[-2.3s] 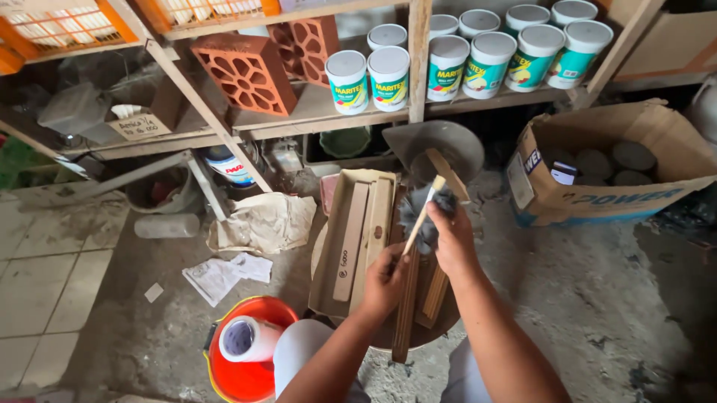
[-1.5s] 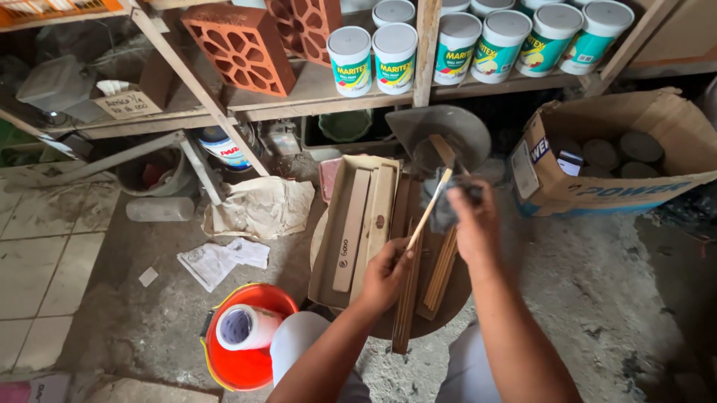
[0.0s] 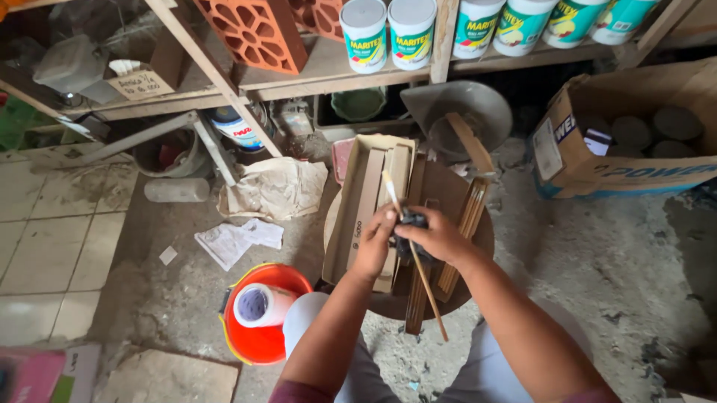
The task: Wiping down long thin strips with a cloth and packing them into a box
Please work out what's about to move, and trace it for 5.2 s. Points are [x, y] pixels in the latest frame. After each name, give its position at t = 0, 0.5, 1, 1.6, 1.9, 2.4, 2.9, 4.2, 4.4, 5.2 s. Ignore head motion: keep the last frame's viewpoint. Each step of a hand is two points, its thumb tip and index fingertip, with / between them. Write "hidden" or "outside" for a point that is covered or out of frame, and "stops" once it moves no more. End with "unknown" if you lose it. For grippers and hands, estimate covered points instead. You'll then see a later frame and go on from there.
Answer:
dark grey cloth: [410, 233] [395, 267] [412, 282] [395, 295] [399, 255] [430, 217] [531, 177] [536, 183] [527, 185] [516, 180]
long thin wooden paintbrush: [414, 255] [373, 242] [358, 233] [369, 243] [381, 246] [403, 235] [401, 262] hidden hidden hidden
left hand: [394, 213]/[402, 204] [344, 194]/[345, 206] [316, 187]/[315, 201] [344, 195]/[352, 204] [376, 205]/[376, 206] [415, 226]/[419, 223] [411, 232]/[410, 212] [418, 270]/[423, 260] [419, 266]/[421, 239] [420, 228]/[418, 226]
right hand: [394, 235]/[398, 219] [378, 270]/[381, 262] [403, 295]/[413, 292] [386, 314]/[387, 276] [386, 261]/[399, 235] [414, 206]/[433, 194] [551, 153]/[569, 151] [559, 153]/[569, 154] [550, 156]/[563, 156] [544, 161]/[543, 160]

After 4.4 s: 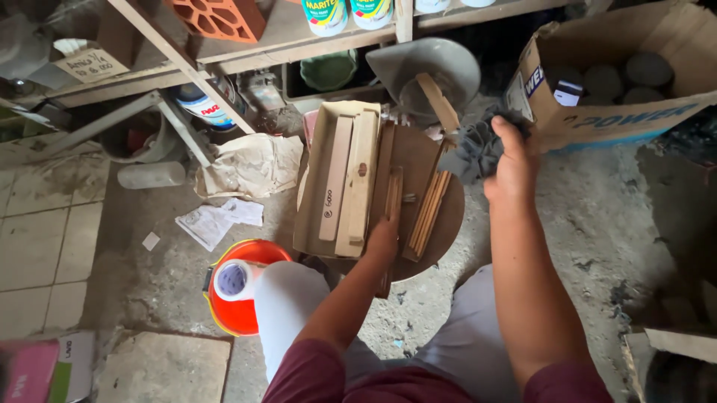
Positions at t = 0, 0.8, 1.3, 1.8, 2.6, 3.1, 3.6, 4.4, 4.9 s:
dark grey cloth: [477, 148] [465, 143] [379, 170] [448, 141] [348, 201] [337, 247] [358, 299] [358, 300] [381, 254]
long thin wooden paintbrush: hidden [375, 199] [366, 200] [376, 206] [361, 228] [339, 244] [312, 237] [325, 231] [371, 210]
left hand: [391, 238]/[393, 210] [378, 199]/[378, 198] [367, 205]/[371, 197] [377, 221]/[380, 209] [322, 185]/[332, 178] [300, 178]/[314, 178] [268, 176]/[276, 174] [302, 178]/[307, 179] [372, 201]/[375, 200]
right hand: [497, 115]/[511, 115] [491, 121]/[491, 121] [361, 163]/[387, 146] [463, 105]/[476, 105] [338, 202]/[343, 189] [328, 247]/[333, 239] [345, 304]/[355, 301] [347, 308]/[355, 295] [357, 256]/[372, 255]

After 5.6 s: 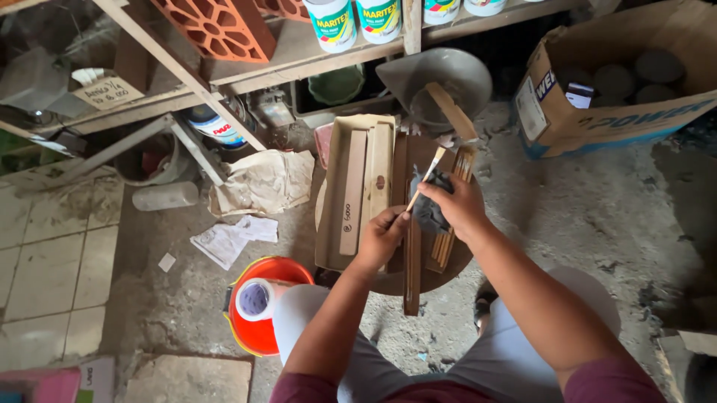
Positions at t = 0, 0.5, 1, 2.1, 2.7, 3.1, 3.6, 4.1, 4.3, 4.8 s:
dark grey cloth: [430, 201] [490, 157] [538, 139] [474, 167] [447, 174] [418, 179] [410, 168] [461, 145] [480, 146] [458, 154]
long thin wooden paintbrush: [408, 209] [398, 216] [439, 211] hidden hidden hidden hidden hidden hidden hidden
long thin wooden paintbrush: hidden hidden hidden hidden [412, 206] [383, 170] [415, 185] [452, 167] [466, 160] [460, 159]
left hand: [407, 214]/[412, 212] [399, 214]/[402, 205] [444, 202]/[438, 199] [406, 242]/[402, 221] [418, 204]/[412, 210] [384, 193]/[384, 188] [405, 215]/[424, 205] [436, 224]/[436, 231] [434, 223]/[442, 226] [427, 225]/[432, 223]
right hand: [415, 186]/[428, 187] [498, 126]/[510, 126] [560, 117]/[566, 112] [478, 149]/[480, 140] [449, 150]/[456, 143] [431, 146]/[428, 157] [408, 151]/[413, 144] [461, 124]/[490, 112] [521, 115]/[503, 116] [467, 127]/[470, 116]

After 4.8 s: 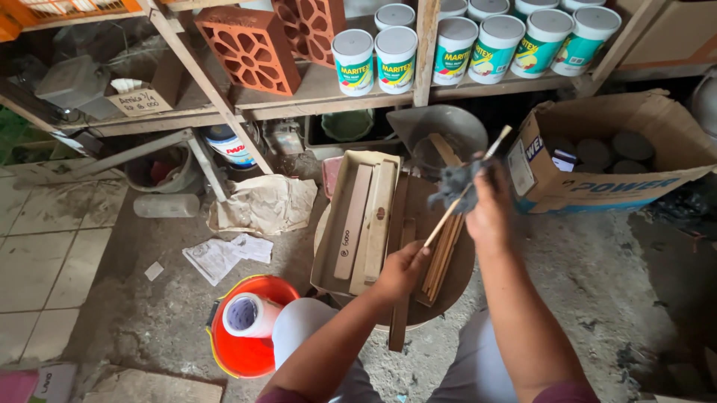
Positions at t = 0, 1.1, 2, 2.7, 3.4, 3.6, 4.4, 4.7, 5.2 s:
dark grey cloth: [462, 187] [384, 276] [440, 210] [482, 195] [484, 191] [438, 219] [390, 329] [400, 354] [418, 324]
long thin wooden paintbrush: [462, 195] [338, 208] [418, 225] [410, 227] [478, 191] [458, 176] [363, 187] [431, 242] [446, 236]
left hand: [428, 252]/[432, 251] [332, 201]/[339, 200] [415, 231]/[421, 239] [408, 230]/[414, 239] [414, 241]/[420, 254] [413, 235]/[420, 242] [369, 205]/[368, 207] [427, 258]/[417, 241] [447, 255]/[442, 250]
right hand: [472, 164]/[474, 155] [371, 267]/[369, 261] [425, 197]/[432, 192] [511, 171]/[501, 167] [494, 167]/[491, 170] [421, 202]/[430, 208] [388, 339]/[397, 328] [419, 357]/[425, 352] [438, 328]/[436, 326]

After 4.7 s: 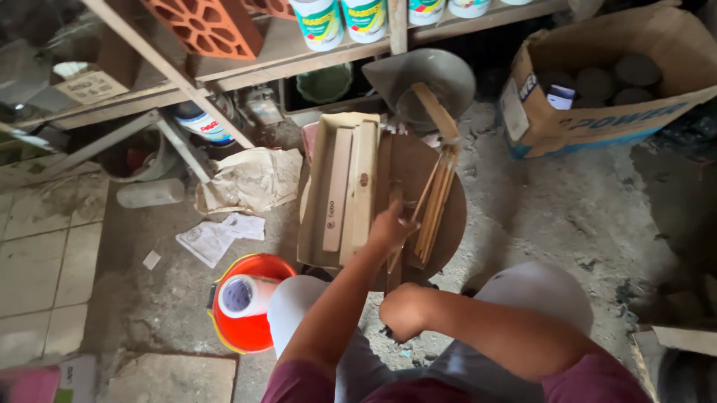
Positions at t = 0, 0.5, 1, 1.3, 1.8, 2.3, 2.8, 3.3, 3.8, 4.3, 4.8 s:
dark grey cloth: [390, 330] [404, 303] [405, 306] [407, 311] [404, 313] [429, 252] [433, 168] [431, 172] [434, 176] [417, 179] [390, 180]
long thin wooden paintbrush: [417, 210] [434, 201] hidden hidden hidden hidden hidden hidden hidden hidden hidden
long thin wooden paintbrush: hidden hidden hidden hidden hidden [400, 215] [400, 215] [394, 230] [375, 194] [437, 152] [394, 110]
left hand: [414, 228]/[403, 210] [436, 220]/[431, 215] [403, 246]/[399, 230] [393, 247]/[393, 225] [392, 244]/[391, 239] [401, 204]/[393, 205] [402, 201]/[405, 199] [404, 207]/[406, 206] [384, 197]/[381, 186] [398, 216]/[407, 215] [383, 201]/[384, 226]
right hand: [409, 332]/[415, 326] [424, 306]/[422, 303] [417, 310]/[425, 309] [417, 317]/[424, 314] [414, 315]/[418, 312] [429, 257]/[419, 252] [421, 149]/[428, 136] [420, 148]/[423, 139] [455, 140]/[447, 148] [406, 159]/[421, 153] [404, 176]/[396, 158]

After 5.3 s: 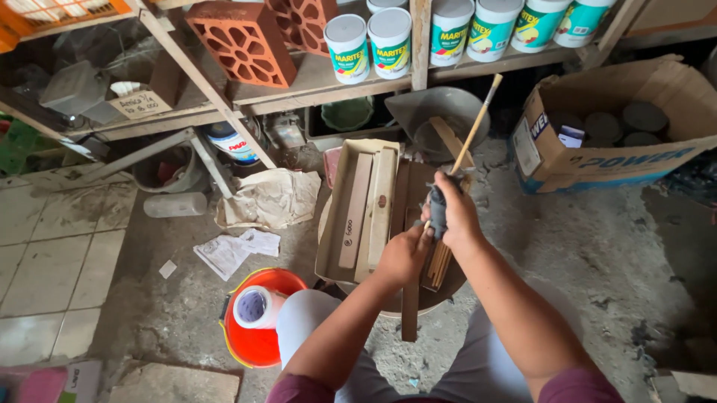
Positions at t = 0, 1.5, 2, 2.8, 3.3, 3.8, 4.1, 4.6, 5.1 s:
dark grey cloth: [437, 209] [441, 208] [405, 247] [424, 240] [456, 199] [490, 181] [497, 186] [436, 213] [472, 194]
long thin wooden paintbrush: [460, 157] [465, 156] [388, 207] [351, 224] [421, 234] [434, 234] [411, 227] [424, 219] [427, 231]
left hand: [429, 234]/[429, 238] [430, 239]/[428, 256] [389, 204]/[404, 207] [334, 188]/[348, 204] [422, 227]/[423, 249] [428, 232]/[418, 256] [411, 223]/[421, 231] [424, 226]/[428, 230] [431, 236]/[432, 240]
right hand: [441, 173]/[435, 193] [442, 175]/[432, 196] [380, 231]/[388, 232] [408, 215]/[408, 216] [448, 170]/[443, 183] [493, 147]/[491, 159] [524, 145]/[507, 158] [416, 193]/[422, 192] [462, 160]/[462, 170]

